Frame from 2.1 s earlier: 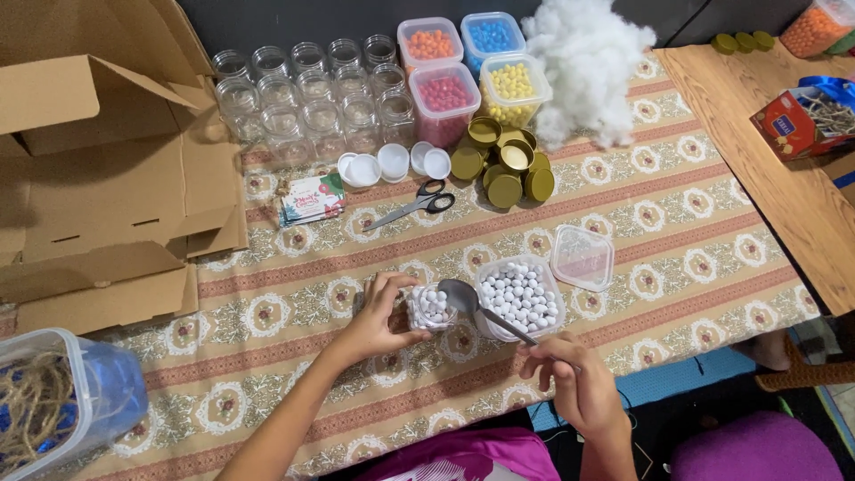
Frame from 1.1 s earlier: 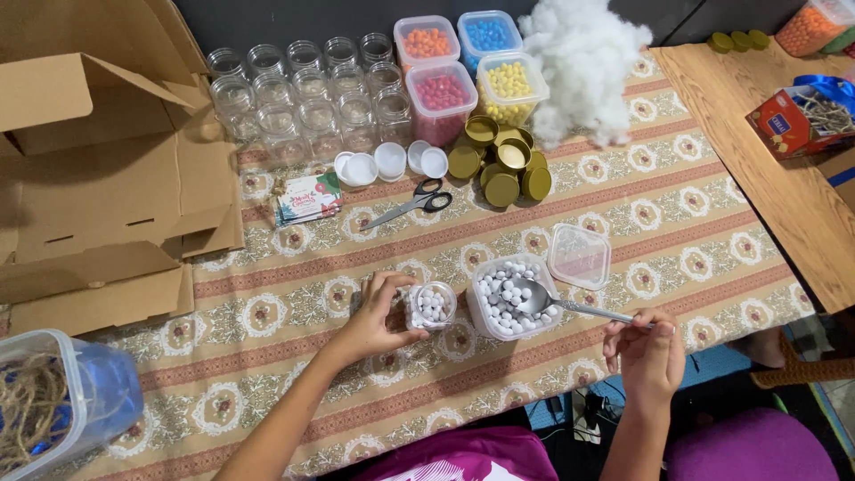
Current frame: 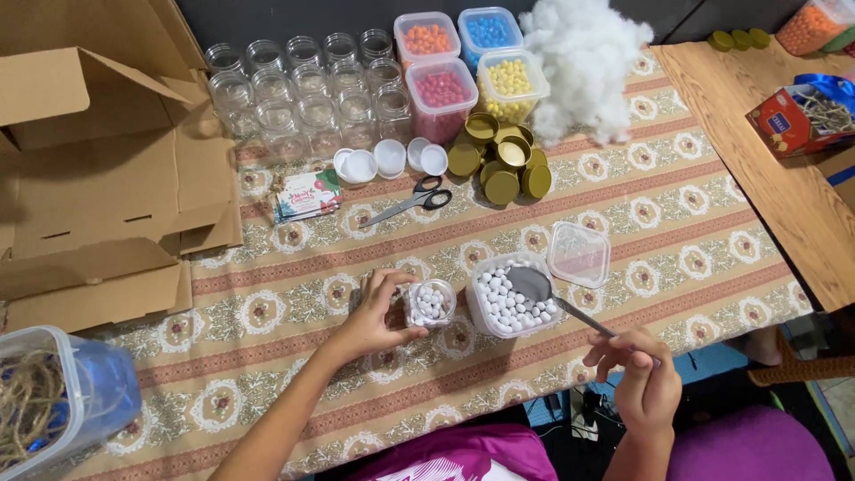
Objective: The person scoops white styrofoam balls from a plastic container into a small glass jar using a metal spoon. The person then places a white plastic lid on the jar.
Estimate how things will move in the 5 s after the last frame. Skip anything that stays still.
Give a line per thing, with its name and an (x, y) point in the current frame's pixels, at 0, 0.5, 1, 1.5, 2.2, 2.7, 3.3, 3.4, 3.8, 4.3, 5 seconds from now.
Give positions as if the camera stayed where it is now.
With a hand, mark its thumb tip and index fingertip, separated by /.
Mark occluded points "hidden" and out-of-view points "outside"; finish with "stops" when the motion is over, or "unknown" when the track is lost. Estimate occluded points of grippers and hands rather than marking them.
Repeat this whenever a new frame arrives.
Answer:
metal spoon: (574, 311) (564, 305) (557, 316) (570, 299) (568, 300) (517, 318) (578, 306) (576, 300) (573, 290) (529, 311) (575, 310)
right hand: (643, 357)/(617, 343) (636, 333)/(609, 326) (628, 352)/(598, 343) (651, 317)/(625, 314) (659, 317)/(624, 313) (590, 363)/(563, 348) (639, 350)/(615, 335) (641, 339)/(617, 328) (663, 315)/(632, 307) (609, 336)/(581, 328) (617, 375)/(599, 355)

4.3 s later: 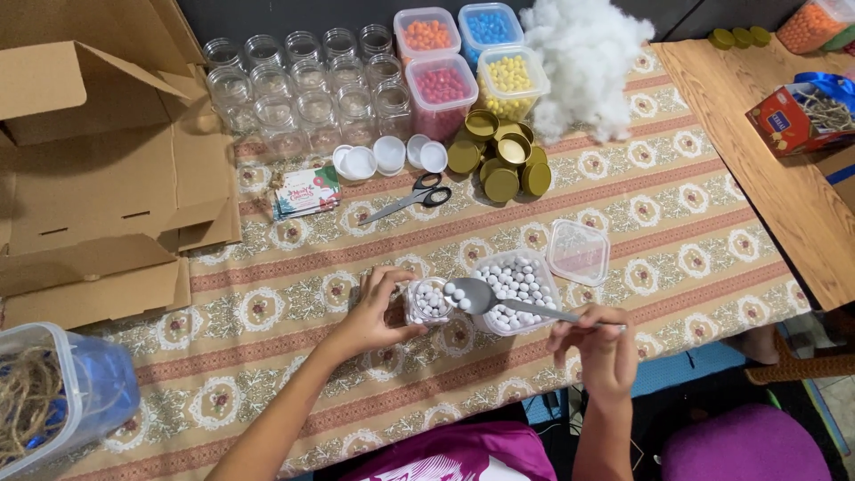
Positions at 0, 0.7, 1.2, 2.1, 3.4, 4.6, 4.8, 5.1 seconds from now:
metal spoon: (529, 309) (575, 308) (579, 297) (562, 297) (573, 318) (517, 317) (521, 320) (576, 314)
right hand: (609, 333)/(581, 325) (617, 372)/(599, 352) (652, 333)/(626, 321) (645, 320)/(616, 313) (651, 357)/(624, 346) (587, 344)/(560, 335) (592, 367)/(566, 350) (646, 360)/(622, 344)

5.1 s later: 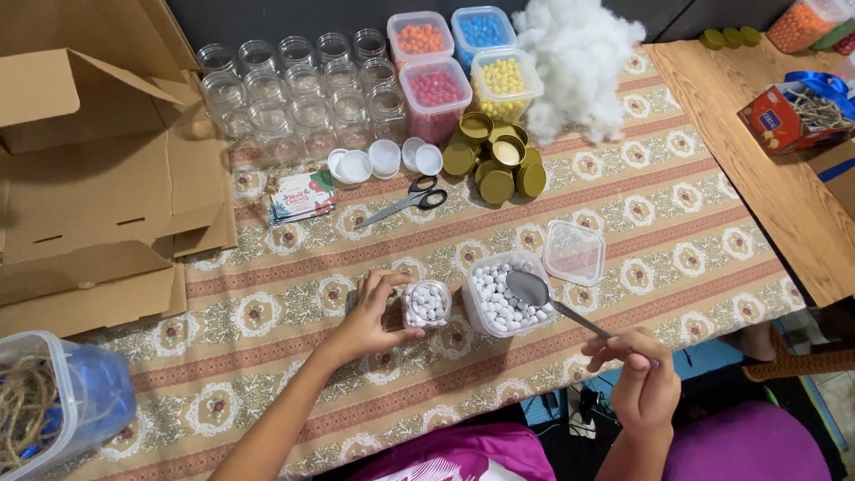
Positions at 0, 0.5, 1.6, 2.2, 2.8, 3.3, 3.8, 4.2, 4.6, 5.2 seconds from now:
metal spoon: (572, 314) (557, 304) (534, 304) (572, 313) (569, 293) (538, 302) (573, 302) (574, 297) (576, 291) (519, 305)
right hand: (641, 359)/(617, 343) (633, 331)/(606, 326) (613, 325)/(584, 318) (649, 342)/(619, 334) (650, 314)/(622, 308) (630, 324)/(596, 315) (633, 353)/(612, 341) (646, 323)/(620, 314) (660, 310)/(632, 304) (598, 323)/(567, 316)

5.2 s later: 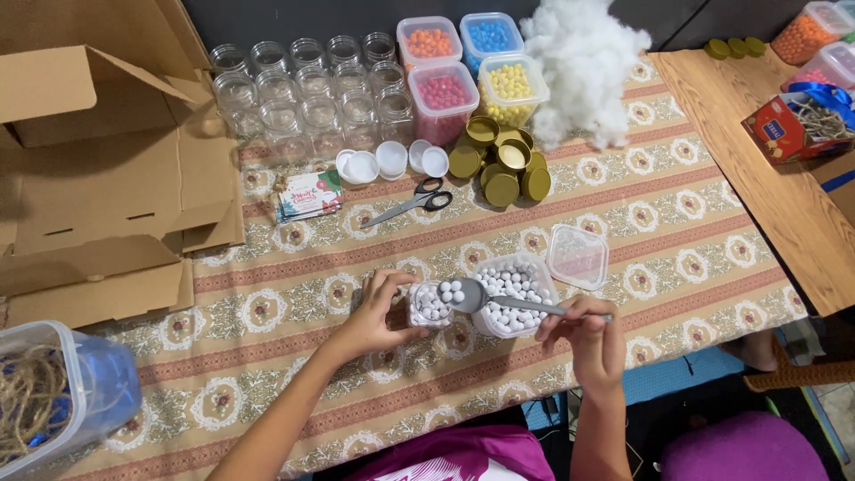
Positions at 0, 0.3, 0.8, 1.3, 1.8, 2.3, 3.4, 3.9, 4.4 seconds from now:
metal spoon: (524, 305) (554, 304) (560, 300) (563, 295) (526, 308) (588, 322) (563, 290) (567, 278) (533, 301)
right hand: (602, 324)/(571, 316) (624, 352)/(601, 335) (634, 326)/(608, 318) (645, 310)/(618, 305) (603, 331)/(576, 322) (671, 362)/(638, 351) (648, 280)/(616, 283) (659, 276)/(625, 275) (612, 329)/(580, 315)

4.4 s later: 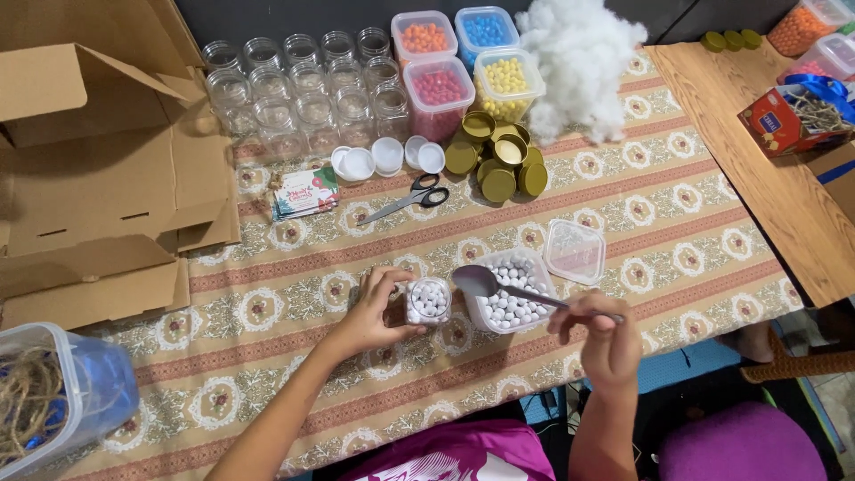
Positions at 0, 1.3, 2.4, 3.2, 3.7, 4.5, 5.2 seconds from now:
metal spoon: (532, 297) (581, 280) (568, 289) (559, 290) (561, 299) (555, 283) (519, 307)
right hand: (611, 324)/(578, 310) (666, 283)/(632, 279) (638, 301)/(608, 293) (652, 298)/(616, 293) (632, 340)/(607, 325) (634, 289)/(606, 286) (597, 323)/(568, 314)

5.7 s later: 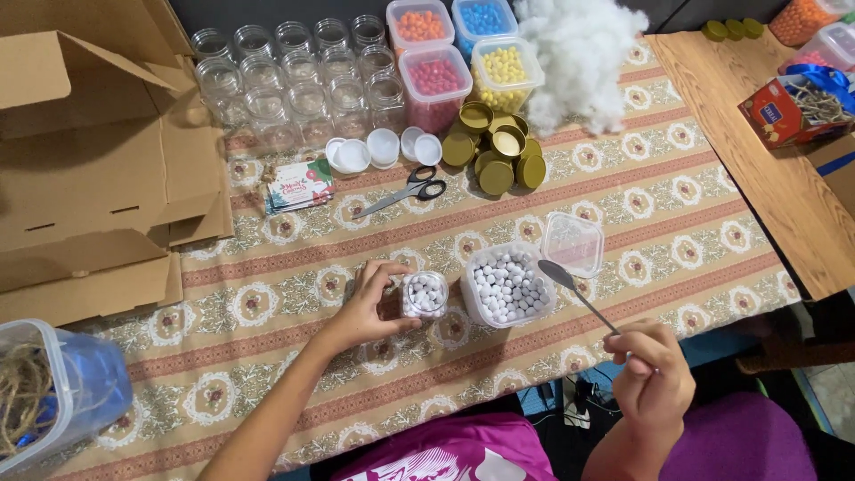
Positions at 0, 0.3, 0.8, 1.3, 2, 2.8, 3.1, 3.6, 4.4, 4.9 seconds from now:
metal spoon: (590, 307) (563, 310) (580, 304) (594, 288) (542, 296) (521, 301) (564, 289) (563, 280) (497, 306) (569, 290)
right hand: (634, 360)/(617, 341) (594, 345)/(584, 337) (632, 323)/(614, 313) (673, 306)/(645, 295) (632, 305)/(598, 299) (582, 352)/(559, 336) (635, 318)/(609, 305) (644, 288)/(616, 282) (572, 340)/(550, 329) (645, 314)/(621, 302)

